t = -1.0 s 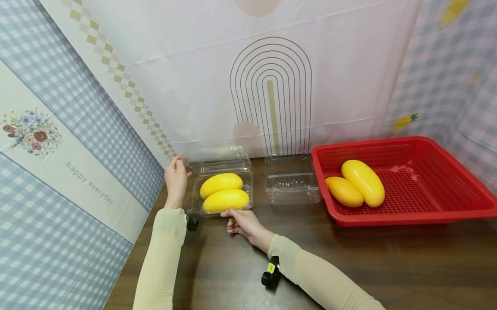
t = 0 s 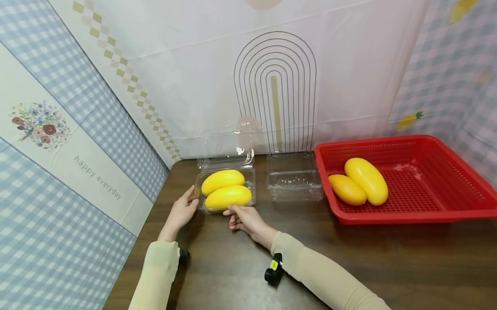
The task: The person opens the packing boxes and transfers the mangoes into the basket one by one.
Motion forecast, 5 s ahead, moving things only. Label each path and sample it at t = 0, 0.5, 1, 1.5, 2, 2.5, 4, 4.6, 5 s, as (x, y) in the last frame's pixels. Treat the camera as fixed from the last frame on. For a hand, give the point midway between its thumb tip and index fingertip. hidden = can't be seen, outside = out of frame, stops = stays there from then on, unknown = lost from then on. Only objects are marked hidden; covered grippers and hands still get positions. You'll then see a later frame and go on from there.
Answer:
oblong yellow mango: (228, 197) (228, 197) (228, 197) (227, 199) (225, 199) (223, 199) (230, 173) (266, 149) (307, 139)
right hand: (227, 210) (226, 211) (232, 187) (233, 188) (230, 194) (227, 195) (235, 171) (272, 147) (312, 136)

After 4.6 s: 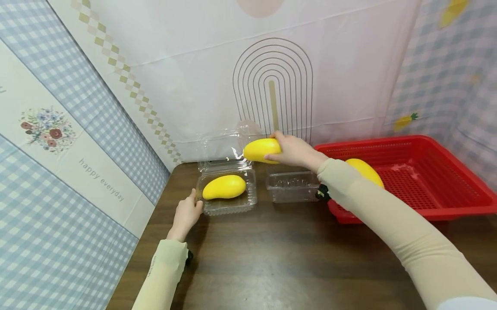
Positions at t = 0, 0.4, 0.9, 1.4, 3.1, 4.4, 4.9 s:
oblong yellow mango: (264, 151) (304, 140) (353, 139) (380, 148) hidden hidden (393, 183)
right hand: (270, 149) (309, 137) (360, 135) (390, 144) unknown

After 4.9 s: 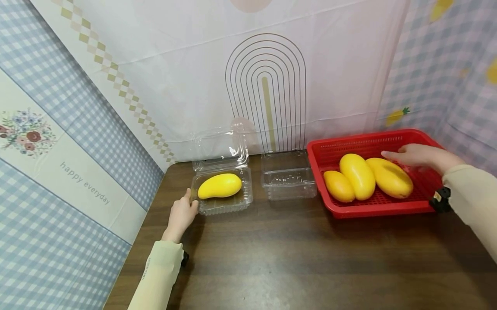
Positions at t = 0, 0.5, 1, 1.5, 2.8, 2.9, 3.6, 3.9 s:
curved yellow mango: (220, 186) (220, 186) (220, 186) (220, 186) (222, 187) (222, 186) (247, 139) hidden
right hand: (392, 152) (340, 132) (268, 144) (234, 169) (228, 186) (228, 186) (257, 141) unknown

